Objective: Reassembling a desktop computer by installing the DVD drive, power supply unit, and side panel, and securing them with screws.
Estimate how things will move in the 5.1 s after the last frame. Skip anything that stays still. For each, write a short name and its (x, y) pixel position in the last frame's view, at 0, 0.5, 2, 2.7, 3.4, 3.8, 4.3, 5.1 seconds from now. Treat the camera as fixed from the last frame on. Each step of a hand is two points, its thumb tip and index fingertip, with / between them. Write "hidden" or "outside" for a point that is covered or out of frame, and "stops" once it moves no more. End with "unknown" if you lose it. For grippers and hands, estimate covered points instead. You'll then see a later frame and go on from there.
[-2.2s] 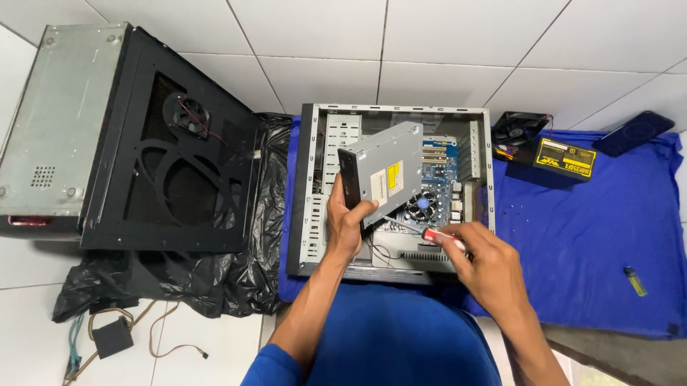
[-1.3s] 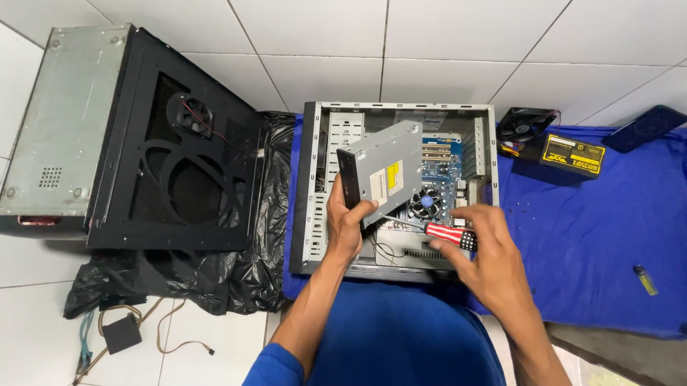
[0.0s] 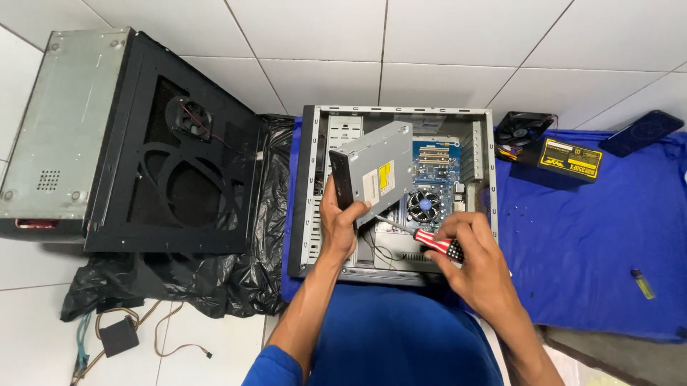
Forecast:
silver DVD drive: (374, 173) (376, 175) (412, 170) (414, 173) (419, 181) (420, 189) (418, 190) (418, 195)
red and white handled screwdriver: (422, 236) (420, 242) (431, 229) (419, 233) (413, 247) (418, 249) (417, 246) (414, 251)
left hand: (373, 207)/(360, 183) (373, 209)/(360, 187) (407, 216)/(396, 185) (405, 218)/(397, 186) (407, 220)/(397, 181) (408, 225)/(401, 188) (409, 225)/(402, 189) (403, 228)/(399, 191)
right hand: (430, 253)/(438, 240) (419, 253)/(419, 229) (412, 230)/(411, 231) (409, 228)/(408, 225) (407, 238)/(405, 235) (406, 245)/(409, 236) (409, 241)/(410, 237) (405, 248)/(407, 238)

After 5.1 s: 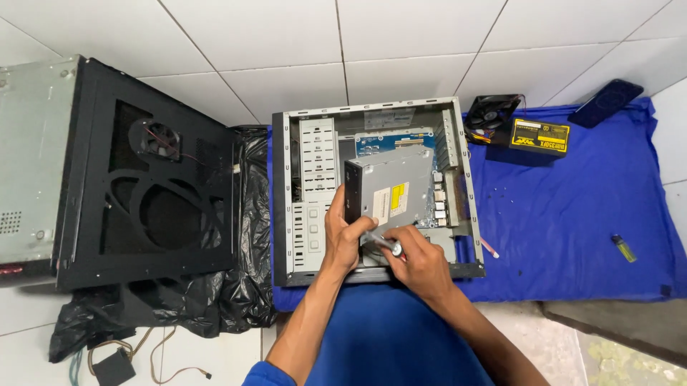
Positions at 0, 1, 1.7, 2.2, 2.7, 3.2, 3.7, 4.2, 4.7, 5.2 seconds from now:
silver DVD drive: (389, 191) (384, 200) (384, 200) (383, 199) (387, 201) (307, 201) (275, 217) (259, 227) (257, 230) (257, 238)
red and white handled screwdriver: (392, 247) (379, 264) (385, 261) (380, 259) (390, 255) (485, 234) (425, 237) (365, 255) (360, 256) (358, 264)
left hand: (377, 225)/(369, 189) (368, 229)/(363, 193) (370, 228)/(363, 192) (368, 227)/(360, 190) (374, 229)/(367, 193) (300, 233)/(279, 197) (264, 244)/(244, 215) (252, 251)/(228, 225) (250, 256)/(226, 230) (244, 273)/(230, 249)
right hand: (383, 245)/(384, 234) (374, 256)/(373, 246) (377, 250)/(374, 238) (376, 249)/(378, 241) (379, 249)/(378, 244) (477, 244)/(480, 229) (429, 248)/(425, 237) (372, 254)/(373, 254) (368, 255)/(363, 250) (374, 258)/(372, 252)

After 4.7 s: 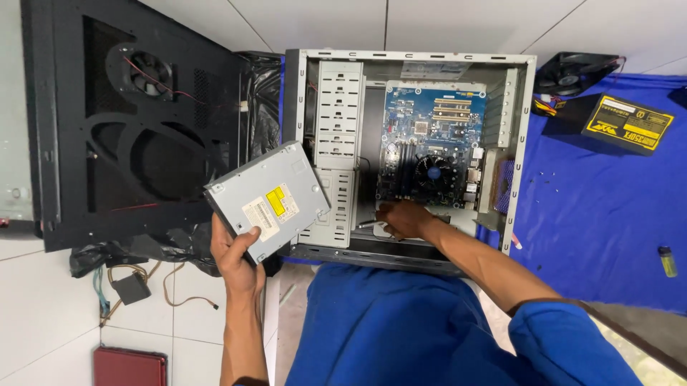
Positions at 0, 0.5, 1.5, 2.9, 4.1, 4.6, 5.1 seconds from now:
silver DVD drive: (268, 203) (268, 208) (225, 219) (253, 219) (270, 223) hidden hidden
red and white handled screwdriver: (376, 224) (369, 231) (539, 223) (544, 228) stops
left hand: (259, 232)/(233, 197) (251, 247)/(238, 217) (194, 262)/(174, 222) (242, 227)/(243, 211) (272, 234)/(278, 212) (280, 229)/(290, 210) (282, 227)/(293, 206)
right hand: (385, 227)/(380, 221) (391, 231)/(389, 224) (559, 196)/(581, 174) (387, 224)/(384, 218) (383, 231)/(380, 227) (390, 228)/(387, 223) (356, 228)/(360, 226)

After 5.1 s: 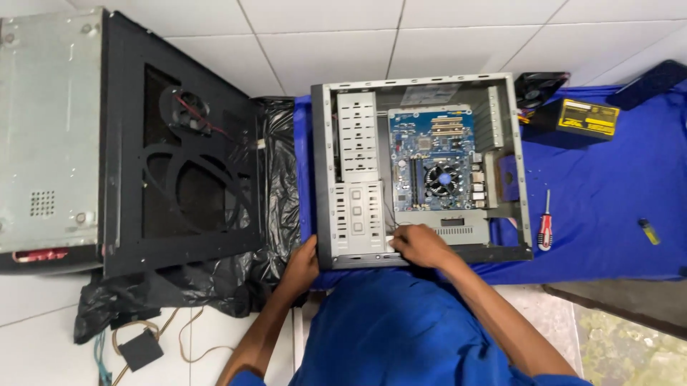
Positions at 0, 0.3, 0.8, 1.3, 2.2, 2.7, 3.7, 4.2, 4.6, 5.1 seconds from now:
black and yellow power supply with cables: (574, 123) (574, 123) (574, 123) (574, 123) (601, 94) (593, 128) outside outside (670, 128) (494, 124)
left hand: (315, 257)/(324, 235) (313, 260)/(323, 233) (315, 255)/(324, 232) (338, 243)/(324, 215) (535, 180)/(543, 149) (523, 173)/(509, 152) (514, 179)/(515, 169) (626, 151)/(625, 37) (506, 179)/(490, 102) (397, 170)/(387, 152)
right hand: (394, 243)/(395, 242) (388, 245)/(393, 241) (396, 243)/(396, 239) (583, 193)/(588, 180) (617, 129)/(645, 73) (603, 154)/(642, 109) outside outside outside (560, 84)/(526, 123)

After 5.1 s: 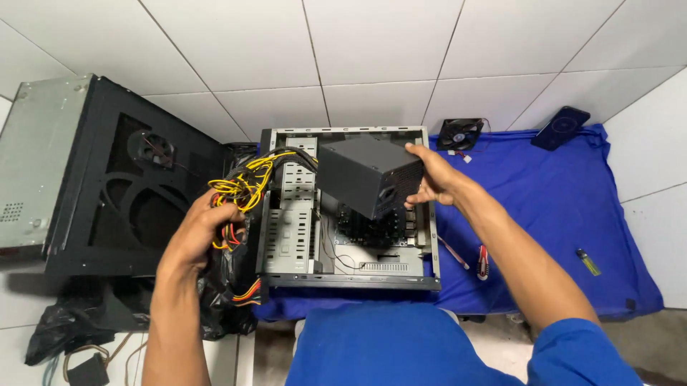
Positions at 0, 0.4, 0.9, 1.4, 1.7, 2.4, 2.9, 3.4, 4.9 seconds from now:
black and yellow power supply with cables: (370, 176) (360, 195) (376, 260) (397, 271) (395, 273) (392, 274) (374, 266) (372, 267) (398, 278)
left hand: (242, 216)/(242, 203) (246, 226)/(249, 206) (327, 258)/(323, 249) (358, 267)/(353, 261) (356, 270)/(357, 266) (348, 253)/(348, 253) (345, 265)/(346, 269) (337, 263)/(339, 260) (332, 215)/(331, 215)
right hand: (407, 143)/(401, 174) (377, 216)/(369, 161) (396, 284)/(386, 242) (419, 284)/(414, 268) (410, 269)/(411, 268) (361, 229)/(356, 226) (305, 211)/(313, 209) (297, 224)/(298, 215) (370, 237)/(362, 229)

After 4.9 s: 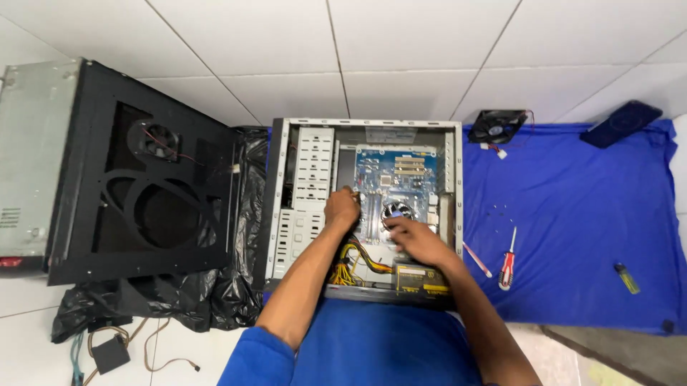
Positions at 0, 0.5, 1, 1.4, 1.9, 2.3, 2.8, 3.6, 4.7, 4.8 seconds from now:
left hand: (354, 201)/(352, 200) (351, 197)/(347, 199) (358, 194)/(352, 195) (357, 194)/(351, 195) (355, 196)/(352, 198) (354, 197)/(349, 194) (311, 197)/(290, 183) (278, 219)/(252, 208) (357, 224)/(344, 202) (390, 237)/(386, 221)
right hand: (396, 235)/(387, 223) (420, 246)/(416, 243) (421, 243)/(418, 243) (424, 241)/(421, 242) (422, 244)/(420, 245) (423, 246)/(422, 246) (449, 255)/(465, 224) (473, 276)/(476, 261) (491, 273)/(505, 270) (498, 275)/(511, 272)

